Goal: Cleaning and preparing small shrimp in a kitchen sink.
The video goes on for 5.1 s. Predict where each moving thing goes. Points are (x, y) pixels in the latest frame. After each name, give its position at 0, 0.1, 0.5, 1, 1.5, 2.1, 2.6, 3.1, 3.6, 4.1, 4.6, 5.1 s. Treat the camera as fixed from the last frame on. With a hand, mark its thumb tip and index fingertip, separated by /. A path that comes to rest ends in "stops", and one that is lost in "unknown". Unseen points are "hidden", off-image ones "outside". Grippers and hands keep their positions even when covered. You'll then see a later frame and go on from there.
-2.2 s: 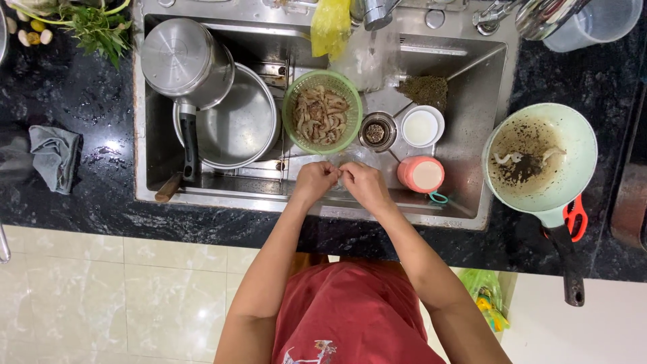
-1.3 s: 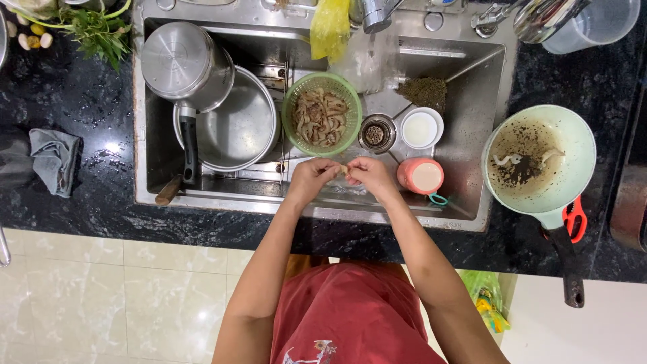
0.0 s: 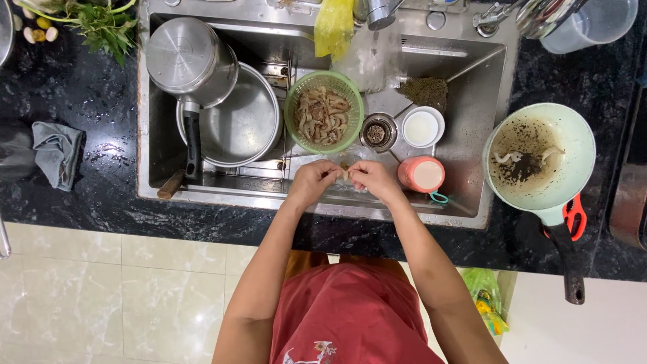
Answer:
left hand: (339, 175)/(339, 171) (337, 173)/(337, 169) (332, 170)/(334, 164) (336, 171)/(338, 172) (341, 167)/(339, 166) (346, 162)/(345, 168) (342, 157)/(344, 166) (340, 163)/(343, 163) (338, 163)/(337, 164) (344, 163)/(344, 155) (342, 161)/(341, 149) (345, 166)/(345, 156)
right hand: (351, 174)/(348, 175) (352, 174)/(349, 175) (354, 174)/(350, 174) (358, 163)/(351, 164) (352, 164)/(349, 163) (355, 163)/(350, 161) stops

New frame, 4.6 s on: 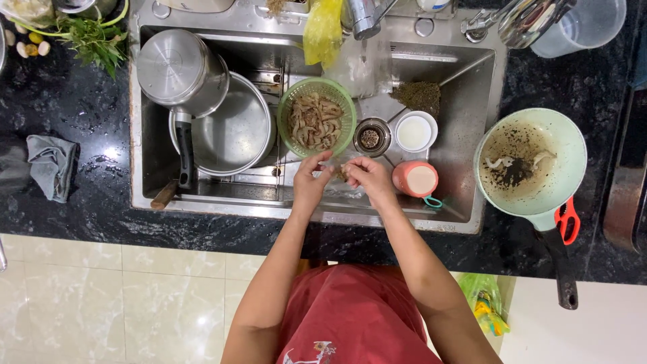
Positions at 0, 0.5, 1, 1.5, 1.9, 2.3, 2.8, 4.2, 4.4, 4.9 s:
left hand: (335, 167)/(333, 156) (337, 173)/(337, 162) (339, 175)/(339, 171) (342, 176)/(341, 167) (341, 172)/(341, 164) (341, 168)/(342, 163) (344, 169)/(343, 164) (344, 173)/(345, 153) (343, 172)/(344, 153) (348, 171)/(348, 164)

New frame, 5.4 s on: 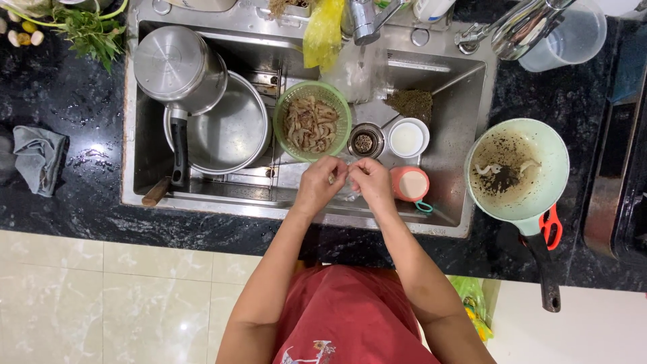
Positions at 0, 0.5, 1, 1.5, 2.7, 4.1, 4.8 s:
left hand: (344, 174)/(341, 167) (342, 170)/(340, 167) (336, 171)/(338, 160) (326, 167)/(331, 163) (342, 171)/(342, 161) (337, 169)/(340, 166) (346, 174)/(346, 167)

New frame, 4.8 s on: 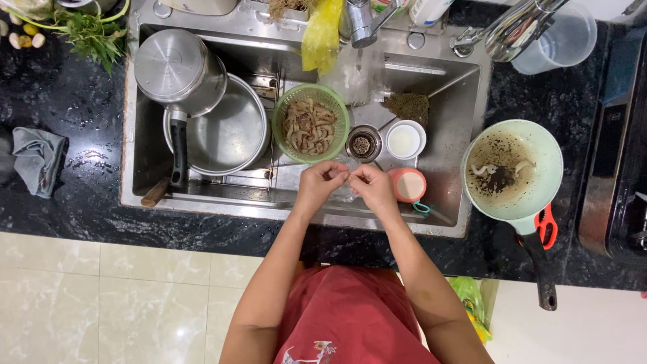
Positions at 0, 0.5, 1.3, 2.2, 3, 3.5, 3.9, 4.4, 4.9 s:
small raw shrimp: (348, 176) (346, 176) (343, 173) (335, 179) (343, 170) (341, 174) (359, 170) (357, 165) hidden
left hand: (345, 176)/(344, 169) (343, 174)/(344, 168) (338, 173)/(340, 167) (328, 170)/(329, 167) (337, 169)/(338, 165) (335, 160)/(340, 155) (357, 169)/(358, 162) (344, 160)/(351, 158) (388, 155)/(390, 154)
right hand: (350, 178)/(351, 179) (350, 176)/(350, 180) (350, 174)/(347, 174) (355, 174)/(352, 173) (351, 169)/(349, 168) (359, 168)/(359, 168) (365, 168)/(362, 170) (368, 164)/(363, 165) (341, 186)/(345, 176)

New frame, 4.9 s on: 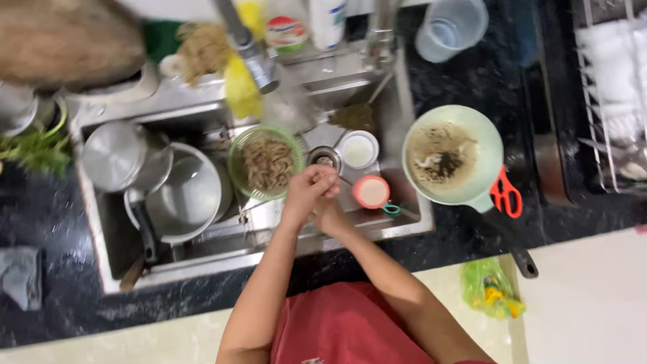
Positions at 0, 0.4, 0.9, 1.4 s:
left hand: (332, 175)/(335, 173) (446, 185)/(451, 172) (416, 167)/(421, 163) (263, 183)/(261, 174)

